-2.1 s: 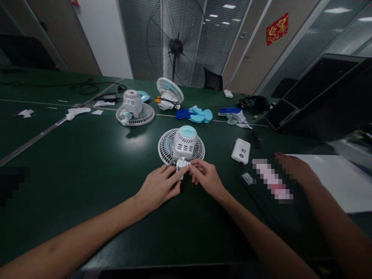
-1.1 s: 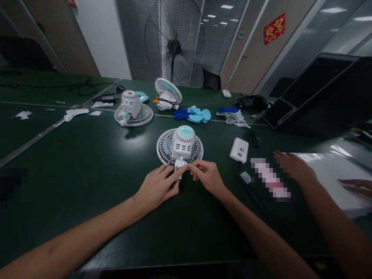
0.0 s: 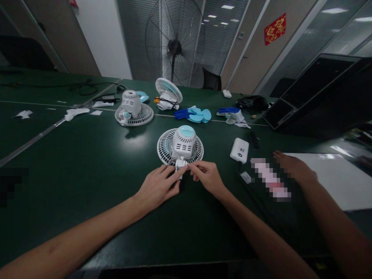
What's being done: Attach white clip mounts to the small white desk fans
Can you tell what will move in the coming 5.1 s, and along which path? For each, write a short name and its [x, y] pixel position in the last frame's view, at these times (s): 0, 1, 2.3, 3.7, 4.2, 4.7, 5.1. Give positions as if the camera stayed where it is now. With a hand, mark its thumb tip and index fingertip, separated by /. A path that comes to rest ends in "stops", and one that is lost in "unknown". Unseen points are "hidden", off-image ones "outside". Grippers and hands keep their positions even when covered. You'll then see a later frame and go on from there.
white desk fan with blue motor cap: [183, 144] [182, 144] [181, 145] [157, 153] [111, 134] [72, 119] [71, 119]
white clip mount: [181, 167] [181, 168] [181, 167] [126, 158] [89, 141] [57, 127] [60, 135]
left hand: [177, 182]/[187, 167] [178, 181]/[187, 167] [177, 181]/[186, 167] [137, 162]/[137, 146] unknown

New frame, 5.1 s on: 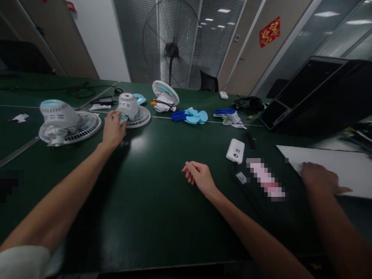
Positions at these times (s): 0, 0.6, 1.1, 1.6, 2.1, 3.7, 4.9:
white desk fan with open motor top: [131, 112] [131, 112] [127, 113] [145, 132] [176, 149] stops
white clip mount: [122, 124] [127, 129] [130, 132] [145, 152] [174, 165] [165, 166] [167, 170]
small light blue knob: hidden hidden hidden [151, 151] [182, 190] hidden [181, 167]
left hand: [127, 120]/[121, 112] [134, 122]/[127, 116] [126, 123]/[127, 121] [143, 147]/[148, 140] [162, 178]/[171, 172] [167, 173]/[164, 170] [170, 176]/[167, 169]
right hand: [185, 163]/[183, 172] [185, 163]/[183, 172] [184, 164]/[182, 172] [183, 167]/[180, 171] [171, 195]/[171, 186] [175, 176]/[172, 173] [182, 173]/[179, 163]

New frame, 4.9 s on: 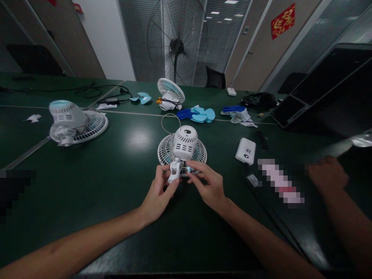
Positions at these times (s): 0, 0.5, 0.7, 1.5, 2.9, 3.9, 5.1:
right hand: [190, 175]/[187, 164] [190, 173]/[184, 166] [192, 170]/[185, 164] [191, 174]/[186, 168] [191, 171]/[187, 170] [192, 174]/[188, 170] [191, 173]/[189, 175]

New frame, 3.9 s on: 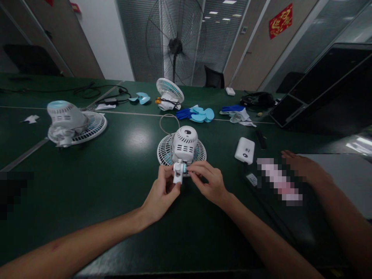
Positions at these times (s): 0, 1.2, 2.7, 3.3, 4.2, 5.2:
left hand: [180, 182]/[177, 171] [180, 181]/[178, 170] [181, 182]/[175, 166] [179, 174]/[172, 167] stops
right hand: [192, 174]/[188, 170] [191, 173]/[189, 175] [190, 172]/[187, 167] [187, 174]/[183, 169] [188, 176]/[183, 168] [184, 171]/[183, 172]

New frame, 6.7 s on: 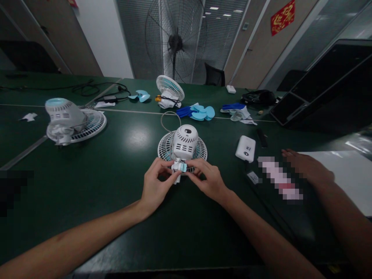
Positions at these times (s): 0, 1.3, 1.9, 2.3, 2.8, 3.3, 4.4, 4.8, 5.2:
white desk fan with open motor top: [184, 146] [183, 145] [183, 145] [183, 145] [183, 145] [184, 145] [130, 107] stops
white clip mount: [177, 170] [177, 170] [177, 170] [176, 170] [177, 170] [178, 170] [132, 128] [119, 116] [119, 116]
small light blue knob: [184, 167] [183, 168] [184, 168] [184, 168] [184, 169] [184, 168] [123, 112] stops
left hand: [179, 172]/[175, 165] [179, 173]/[175, 166] [179, 173]/[176, 166] [179, 173]/[175, 166] [180, 173]/[176, 166] [179, 173]/[175, 164] [129, 113]/[122, 110] [93, 128]/[81, 115] [73, 132]/[62, 123]
right hand: [189, 174]/[185, 165] [186, 167]/[186, 170] [187, 167]/[186, 171] [187, 169]/[185, 174] [187, 166]/[185, 175] [186, 166]/[183, 178] [188, 168]/[185, 178] stops

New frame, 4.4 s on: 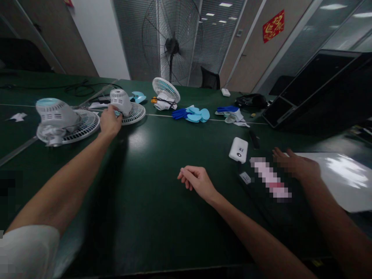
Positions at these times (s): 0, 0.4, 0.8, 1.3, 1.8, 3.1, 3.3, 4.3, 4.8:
white desk fan with blue motor cap: [64, 122] [64, 122] [67, 119] [70, 119] [69, 118] [151, 157] [177, 152] [194, 134] [238, 115]
white clip mount: [53, 138] hidden hidden hidden hidden [175, 177] [186, 184] stops
white clip mount: [127, 129] [113, 117] stops
left hand: [124, 114]/[117, 111] [86, 129]/[74, 116] [65, 132]/[54, 123] [76, 129]/[64, 122] [85, 131]/[70, 123] [163, 182]/[172, 179] [178, 176]/[188, 179] [151, 121]/[159, 119] [189, 145]/[193, 135]
right hand: [181, 169]/[179, 179] [181, 170]/[178, 180] [180, 172]/[178, 181] [180, 172]/[178, 182] [179, 173]/[177, 182] [188, 167]/[184, 160] [203, 160]/[203, 149] [210, 129]/[208, 120] [261, 116]/[241, 108]

